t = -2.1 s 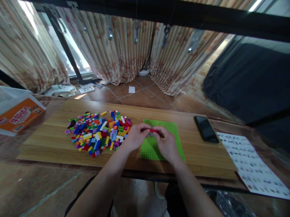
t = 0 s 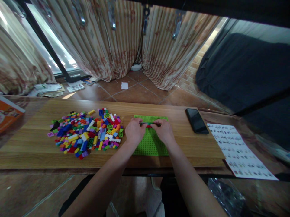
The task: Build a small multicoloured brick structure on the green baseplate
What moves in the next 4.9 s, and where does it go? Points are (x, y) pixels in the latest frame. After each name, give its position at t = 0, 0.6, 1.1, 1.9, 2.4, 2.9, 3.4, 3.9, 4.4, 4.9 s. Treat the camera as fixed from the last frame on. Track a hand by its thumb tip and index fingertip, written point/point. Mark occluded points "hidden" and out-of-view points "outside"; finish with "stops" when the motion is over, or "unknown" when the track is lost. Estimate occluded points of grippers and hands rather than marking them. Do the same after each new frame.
long white brick: (116, 140) (116, 140) (116, 140) (116, 140) (114, 141) (129, 127) (148, 128) (147, 127) (150, 128) (150, 128)
left hand: (145, 124)/(143, 122) (144, 122)/(143, 122) (112, 107)/(116, 109) (61, 109)/(61, 111) (62, 108)/(62, 111) (108, 111)/(109, 114) (139, 126)/(141, 127) (142, 127)/(143, 125) (144, 126)/(142, 123) (144, 126)/(142, 123)
right hand: (152, 124)/(152, 124) (155, 122)/(154, 124) (141, 121)/(138, 124) (115, 141)/(113, 139) (116, 142)/(114, 142) (133, 129)/(129, 129) (152, 127)/(150, 130) (151, 126)/(150, 129) (154, 124)/(154, 126) (154, 125)/(154, 127)

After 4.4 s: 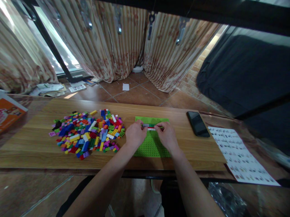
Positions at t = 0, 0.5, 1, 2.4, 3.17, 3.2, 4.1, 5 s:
dark green brick: hidden hidden hidden hidden hidden hidden (120, 133) (145, 134)
left hand: (146, 127)/(143, 125) (146, 127)/(143, 125) (145, 128)/(143, 125) (83, 113)/(86, 114) (73, 107)/(77, 107) (73, 107)/(77, 107) (102, 110)/(104, 110) (141, 134)/(144, 135)
right hand: (155, 126)/(155, 127) (155, 127)/(155, 129) (155, 127)/(155, 130) (135, 129)/(135, 133) (92, 152)/(92, 142) (91, 152)/(91, 142) (119, 136)/(116, 134) (148, 135)/(144, 133)

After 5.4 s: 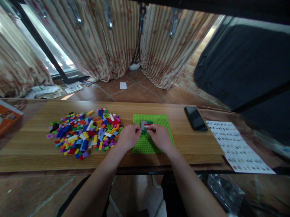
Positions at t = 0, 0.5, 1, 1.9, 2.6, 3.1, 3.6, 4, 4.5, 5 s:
left hand: (141, 131)/(142, 133) (142, 136)/(141, 133) (141, 133)/(141, 134) (142, 129)/(140, 131) (141, 129)/(140, 131) (139, 127)/(140, 130) (142, 132)/(140, 129) (136, 130)/(138, 124) (135, 129)/(136, 125) (134, 126)/(136, 123)
right hand: (148, 130)/(146, 131) (146, 133)/(144, 130) (147, 132)/(147, 132) (147, 133)/(146, 133) (146, 132)/(146, 132) (163, 122)/(162, 121) (162, 124)/(162, 121) (149, 125)/(149, 122) (144, 128)/(149, 122) (143, 126)/(148, 121)

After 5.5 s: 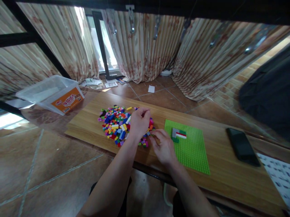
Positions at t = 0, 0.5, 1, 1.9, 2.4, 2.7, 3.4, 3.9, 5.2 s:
blue brick: hidden hidden hidden hidden (150, 119) (156, 120) (162, 125) (160, 127) (162, 124)
left hand: (149, 112)/(152, 111) (115, 104)/(115, 99) (110, 102)/(108, 99) (130, 106)/(130, 106) (152, 119)/(152, 118) (155, 120)/(154, 119) (152, 125)/(158, 122) (142, 127)/(149, 126) (113, 117)/(113, 113)
right hand: (151, 136)/(148, 135) (132, 139)/(130, 134) (122, 139)/(120, 135) (143, 127)/(138, 124) (152, 123)/(152, 117) (157, 121)/(155, 119) (154, 122)/(155, 126) (151, 126)/(152, 129) (156, 122)/(157, 121)

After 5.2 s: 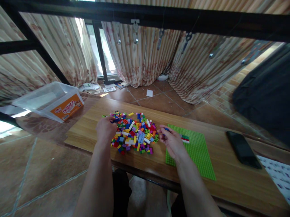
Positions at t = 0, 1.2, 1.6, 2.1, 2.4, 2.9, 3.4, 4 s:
blue brick: (167, 130) (201, 137) (200, 144) (193, 147) (192, 147) (191, 147) (186, 147) (186, 146)
left hand: (115, 123)/(115, 120) (157, 131)/(158, 128) (175, 142)/(176, 140) (176, 143)/(176, 140) stops
right hand: (161, 128)/(160, 126) (201, 138)/(197, 134) (198, 144)/(193, 139) (193, 150)/(191, 143) (193, 150)/(190, 144) (190, 150)/(191, 146) (188, 152)/(187, 146) (188, 151)/(186, 145)

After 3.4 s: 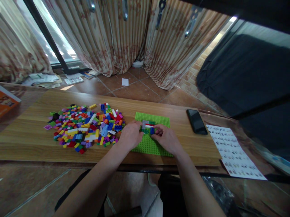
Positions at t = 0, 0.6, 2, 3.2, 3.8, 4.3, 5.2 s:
left hand: (141, 132)/(142, 128) (142, 132)/(142, 127) (149, 139)/(150, 133) (147, 135)/(149, 131) (147, 133)/(148, 128) (142, 131)/(143, 125) (153, 133)/(149, 121)
right hand: (153, 136)/(152, 130) (153, 134)/(152, 130) (159, 129)/(158, 129) (154, 130)/(155, 132) (155, 129)/(156, 134) (155, 131)/(156, 132) (153, 130)/(157, 134)

